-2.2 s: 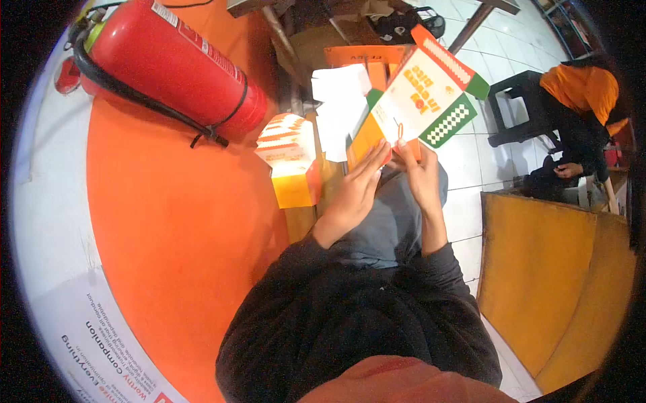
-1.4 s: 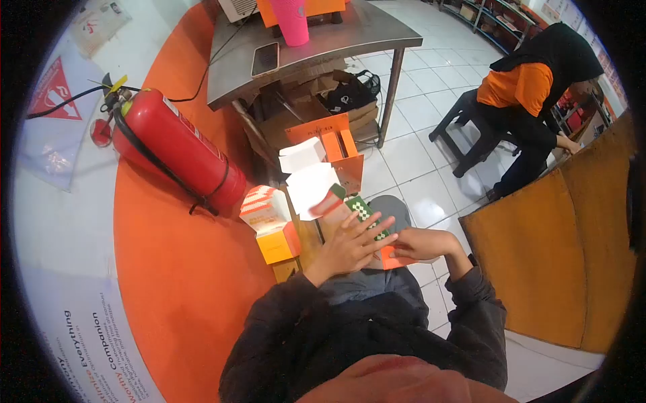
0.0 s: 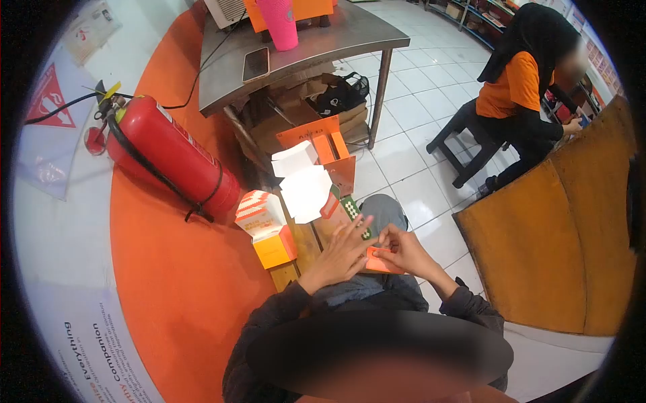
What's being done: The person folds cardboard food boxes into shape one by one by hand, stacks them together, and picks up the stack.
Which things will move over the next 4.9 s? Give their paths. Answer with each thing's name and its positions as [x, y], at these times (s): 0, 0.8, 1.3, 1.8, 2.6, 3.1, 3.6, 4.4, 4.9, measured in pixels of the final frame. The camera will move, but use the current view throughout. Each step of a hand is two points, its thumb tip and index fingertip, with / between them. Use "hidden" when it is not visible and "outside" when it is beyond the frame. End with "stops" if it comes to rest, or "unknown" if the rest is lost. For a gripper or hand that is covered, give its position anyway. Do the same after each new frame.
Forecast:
printed cardboard food box: [355, 230] [342, 184] [282, 210] [280, 271] [349, 195] [352, 201] [350, 231] [365, 237] [369, 259]
left hand: [367, 259]/[374, 238] [341, 234]/[341, 217] [330, 221]/[323, 209] [314, 285]/[309, 273] [376, 266]/[374, 218] [346, 249]/[358, 237] [334, 235]/[328, 236] [343, 247]/[341, 250] [357, 273]/[348, 274]
right hand: [377, 252]/[381, 246] [412, 199]/[416, 189] [357, 230]/[363, 222] [347, 243]/[345, 236] [376, 209]/[378, 203] [386, 219]/[385, 204] [360, 240]/[364, 233] [356, 263]/[352, 252] [360, 285]/[357, 275]

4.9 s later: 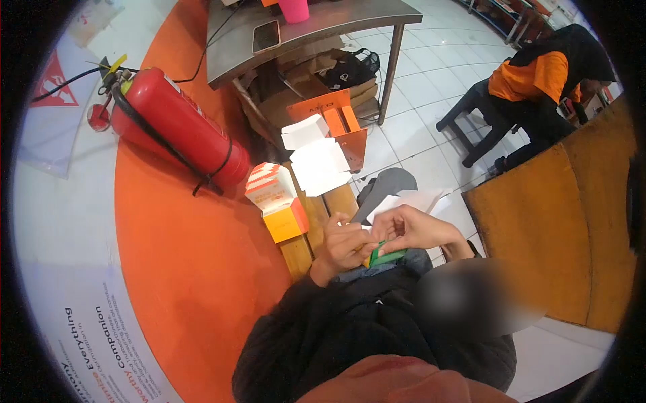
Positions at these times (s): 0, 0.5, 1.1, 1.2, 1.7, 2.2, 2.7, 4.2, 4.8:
printed cardboard food box: [389, 227] [391, 213] [360, 205] [350, 203] [328, 216] [315, 177] [386, 225] [380, 242] [360, 218]
left hand: [377, 242]/[366, 243] [360, 241]/[361, 229] [349, 199]/[345, 194] [362, 212]/[357, 202] [351, 222]/[324, 199] [343, 208]/[341, 199] [364, 209]/[364, 171] [364, 223]/[354, 218] [347, 196]/[346, 197]
right hand: [380, 254]/[376, 244] [419, 182]/[416, 183] [380, 215]/[381, 201] [375, 214]/[376, 202] [367, 226]/[361, 211] [394, 177]/[375, 169] [392, 202]/[388, 196] [373, 230]/[370, 220] [369, 230]/[370, 221]

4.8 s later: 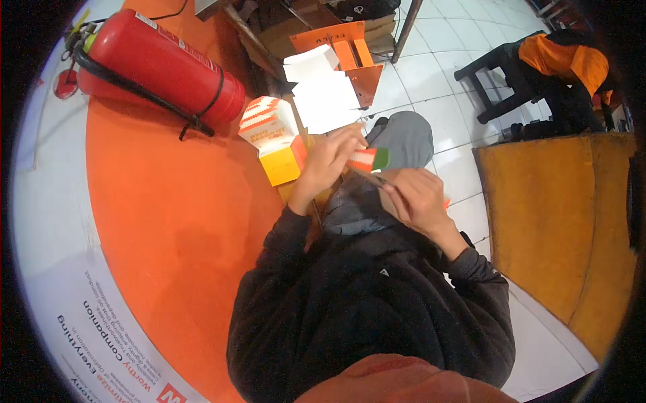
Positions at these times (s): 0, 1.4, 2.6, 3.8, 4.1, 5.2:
printed cardboard food box: [373, 171] [377, 144] [374, 181] [277, 154] [273, 141] [273, 146]
left hand: [359, 143]/[358, 144] [370, 166]/[368, 165] [338, 140]/[345, 124] [270, 181]/[255, 178] [279, 163]/[248, 157] [308, 127]/[298, 115]
right hand: [384, 188]/[386, 179] [381, 177]/[384, 167] [384, 149]/[382, 152] [294, 155]/[288, 149] [279, 142]/[274, 136] [306, 119]/[314, 101]

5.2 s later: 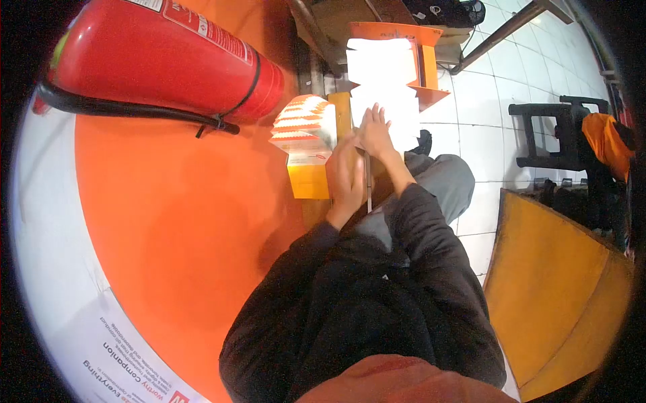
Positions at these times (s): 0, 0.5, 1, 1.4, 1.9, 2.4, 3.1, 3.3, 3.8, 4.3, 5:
printed cardboard food box: [384, 93] [382, 98] [382, 95] [410, 113] [483, 164] [442, 205] [428, 209] [423, 207] [428, 222] [442, 168] [350, 177]
left hand: [361, 160]/[352, 141] [362, 118]/[361, 115] [357, 124]/[349, 114] [403, 145]/[409, 126] [440, 251]/[463, 217] [450, 271]/[478, 270] [432, 255]/[452, 252] [428, 257]/[447, 254] [420, 260]/[440, 263] [425, 231]/[429, 215] [422, 231]/[412, 221]
right hand: [355, 130]/[369, 110] [370, 131]/[371, 130] [400, 130]/[401, 132] [413, 187]/[411, 172] [471, 222]/[465, 207] [466, 281]/[461, 266] [449, 270]/[455, 266] [446, 269]/[451, 265] [442, 270]/[445, 267] [507, 257]/[518, 254] [438, 249]/[447, 246]

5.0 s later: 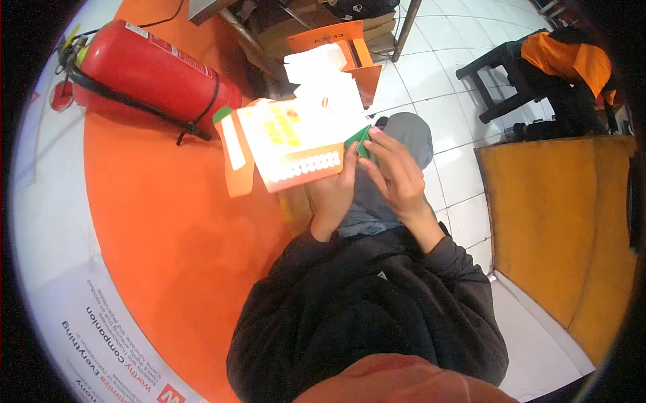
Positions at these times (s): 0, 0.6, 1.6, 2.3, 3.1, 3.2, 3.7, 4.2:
printed cardboard food box: [293, 139] [298, 179] [377, 126] [385, 163] [405, 177] [394, 165] [369, 139] [344, 158]
left hand: [352, 146]/[342, 142] [344, 146]/[334, 132] [362, 182]/[364, 172] [357, 169]/[355, 170] [369, 211]/[372, 183] [366, 192]/[364, 165] [356, 163]/[359, 142] [347, 147]/[341, 129]
right hand: [372, 153]/[372, 141] [373, 153]/[374, 144] [381, 166]/[385, 149] [367, 188]/[373, 178] [446, 149]/[447, 139] [446, 121]/[454, 114] [372, 176]/[382, 157] [374, 157]/[377, 136]

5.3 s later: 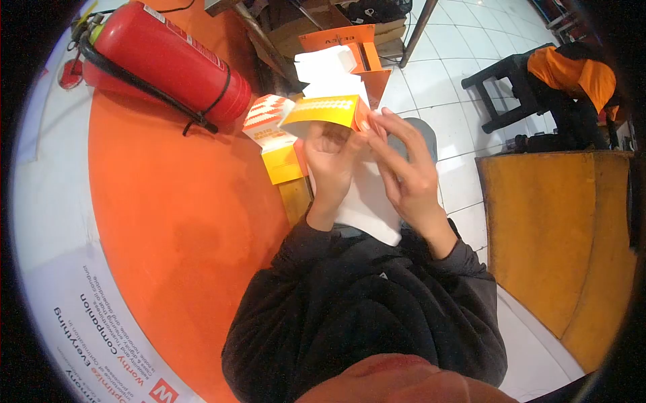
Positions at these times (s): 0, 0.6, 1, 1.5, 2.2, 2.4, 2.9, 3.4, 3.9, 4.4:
printed cardboard food box: [338, 146] [397, 160] [399, 187] [392, 196] [379, 186] [392, 173] [402, 160] [407, 159] [401, 156] [390, 146]
left hand: [362, 133]/[344, 108] [393, 210]/[403, 197] [389, 170]/[401, 145] [382, 179]/[393, 170] [375, 155]/[375, 145] [362, 133]/[359, 131] [392, 175]/[392, 150] [382, 162]/[389, 147] [381, 173]/[383, 169] [398, 177]/[377, 133]
right hand: [376, 155]/[368, 138] [421, 150]/[418, 135] [407, 159]/[406, 153] [401, 171]/[399, 164] [391, 182]/[385, 156] [368, 208]/[364, 183] [404, 174]/[413, 167] [412, 172]/[419, 166] [395, 179]/[401, 172] [405, 172]/[403, 165]

